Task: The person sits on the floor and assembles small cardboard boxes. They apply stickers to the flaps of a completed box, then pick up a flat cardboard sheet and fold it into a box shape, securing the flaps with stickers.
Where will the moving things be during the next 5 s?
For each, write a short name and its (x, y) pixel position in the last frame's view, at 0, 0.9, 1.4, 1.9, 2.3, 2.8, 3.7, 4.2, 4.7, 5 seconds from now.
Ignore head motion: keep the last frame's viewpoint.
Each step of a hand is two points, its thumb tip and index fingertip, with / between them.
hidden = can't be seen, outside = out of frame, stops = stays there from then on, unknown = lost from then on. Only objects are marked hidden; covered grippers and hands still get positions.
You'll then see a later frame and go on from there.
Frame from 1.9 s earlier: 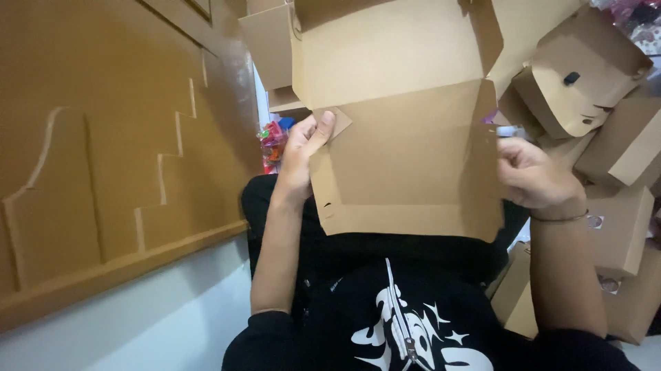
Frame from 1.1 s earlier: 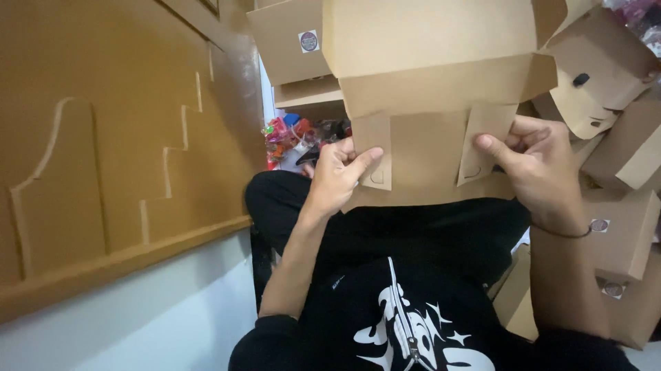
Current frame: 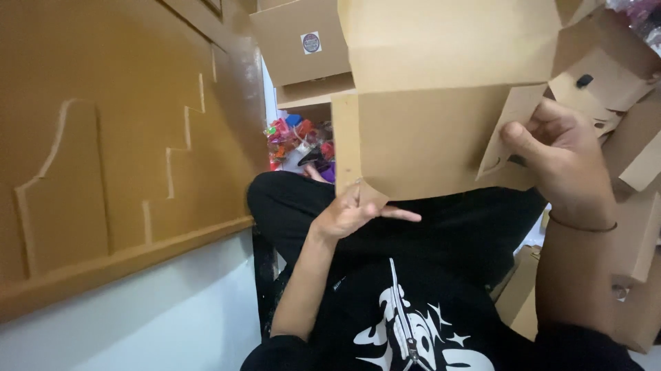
brown die-cut cardboard box blank: (444, 88) (434, 122) (368, 144) (433, 185) (413, 178) (379, 157) (400, 165) (435, 155) (421, 217) (418, 224)
left hand: (375, 205)/(404, 171) (393, 212)/(394, 218) (352, 204)/(362, 193) (278, 223)/(281, 201) (360, 135)/(355, 96) (296, 116)/(332, 94) (352, 117)/(354, 108) (348, 98)/(343, 114) (362, 154)/(372, 133) (358, 163)/(373, 158)
right hand: (519, 125)/(512, 117) (497, 182)/(482, 182) (525, 124)/(503, 94) (507, 147)/(512, 161) (437, 123)/(417, 115) (442, 119)/(432, 103) (454, 111)/(453, 107) (495, 90)/(515, 108) (467, 150)/(450, 128) (477, 156)/(452, 154)

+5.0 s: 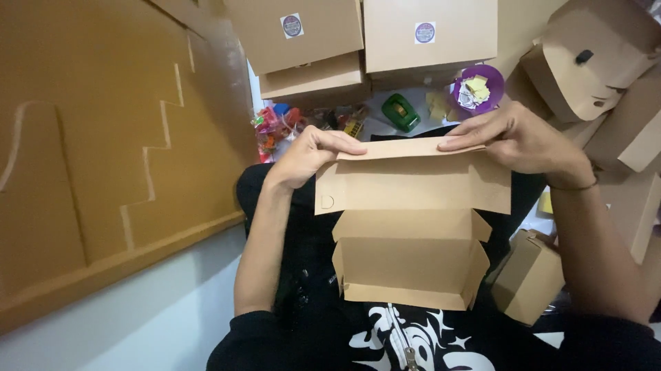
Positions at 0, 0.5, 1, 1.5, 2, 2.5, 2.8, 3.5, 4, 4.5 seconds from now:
brown die-cut cardboard box blank: (410, 218) (408, 210) (410, 207) (404, 207) (399, 196) (408, 181) (410, 178) (404, 180) stops
left hand: (347, 156)/(363, 151) (344, 175)/(362, 171) (362, 161)/(371, 155) (396, 174)/(385, 158) (384, 150)/(364, 147) (417, 181)/(403, 173) (427, 158)/(420, 157) (428, 164)/(419, 163) (426, 166)/(419, 165) (428, 170)/(423, 163)
right hand: (470, 146)/(444, 146) (493, 197)/(451, 168) (457, 169)/(447, 153) (449, 168)/(443, 152) (452, 156)/(446, 133) (448, 150)/(444, 138) (453, 153)/(446, 150) (430, 156)/(429, 152) (429, 156)/(428, 155) (430, 161)/(429, 159)

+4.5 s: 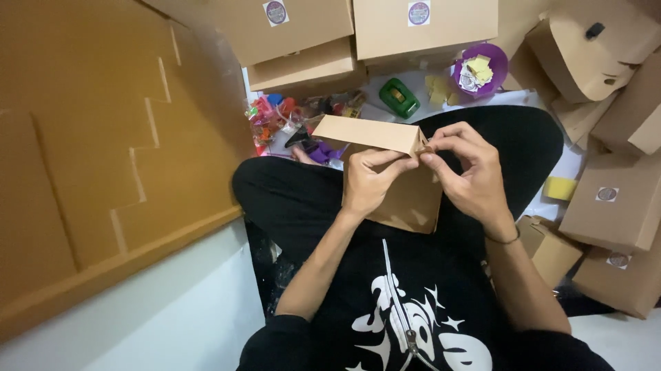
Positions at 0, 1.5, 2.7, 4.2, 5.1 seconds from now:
brown die-cut cardboard box blank: (395, 173) (357, 155) (358, 153) (411, 183) (411, 180)
left hand: (421, 163)/(416, 155) (416, 149)/(411, 142) (425, 148)/(409, 173) (354, 143)/(359, 146) (373, 147)/(371, 142)
right hand: (423, 153)/(422, 152) (405, 165)/(414, 119) (403, 170)/(418, 114) (386, 179)/(394, 155) (389, 140)/(384, 142)

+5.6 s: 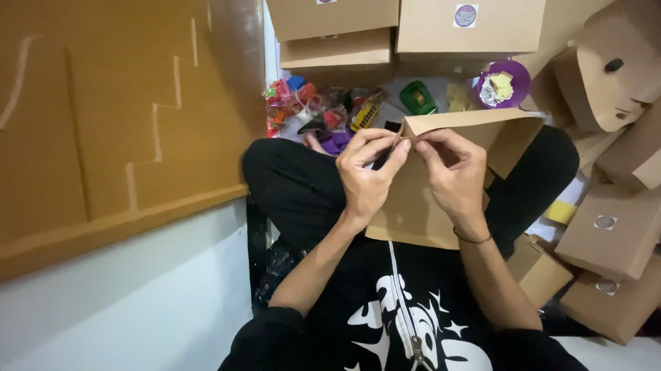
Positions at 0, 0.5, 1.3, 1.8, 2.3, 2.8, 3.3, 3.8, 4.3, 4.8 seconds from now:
brown die-cut cardboard box blank: (429, 177) (432, 176) (446, 176) (454, 178) (454, 161) (446, 150) (432, 149) (446, 135) (447, 130) (413, 126)
left hand: (408, 142)/(403, 139) (410, 145)/(408, 145) (408, 144)/(407, 114) (387, 129)/(394, 103) (386, 115)/(395, 96) (400, 87)/(417, 81) (364, 70)/(389, 69) (295, 83)/(349, 29) (389, 129)/(399, 135) (357, 138)/(369, 126)
right hand: (415, 142)/(413, 142) (408, 148)/(416, 139) (408, 144)/(404, 134) (396, 138)/(405, 139) (506, 125)/(528, 82) (526, 94)/(515, 69) (515, 118)/(515, 69) (505, 134)/(497, 156) (507, 120)/(536, 128) (499, 158)/(460, 131)

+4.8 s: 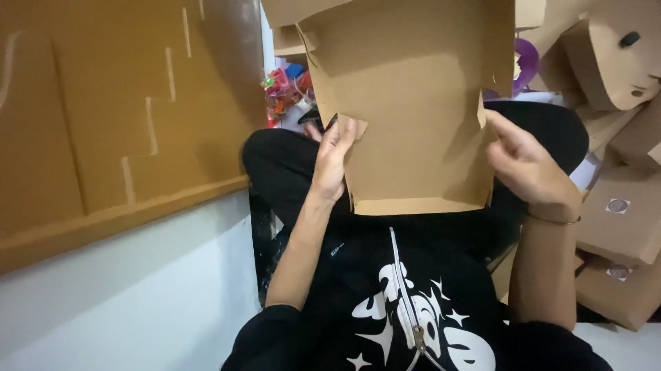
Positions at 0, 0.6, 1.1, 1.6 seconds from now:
brown die-cut cardboard box blank: (408, 108) (371, 141) (376, 138) (400, 151)
left hand: (352, 123)/(364, 111) (351, 183)/(337, 172) (436, 152)/(421, 136) (428, 156)/(421, 150)
right hand: (495, 138)/(456, 112) (439, 155)/(449, 151) (442, 162)/(446, 157) (459, 156)/(456, 150)

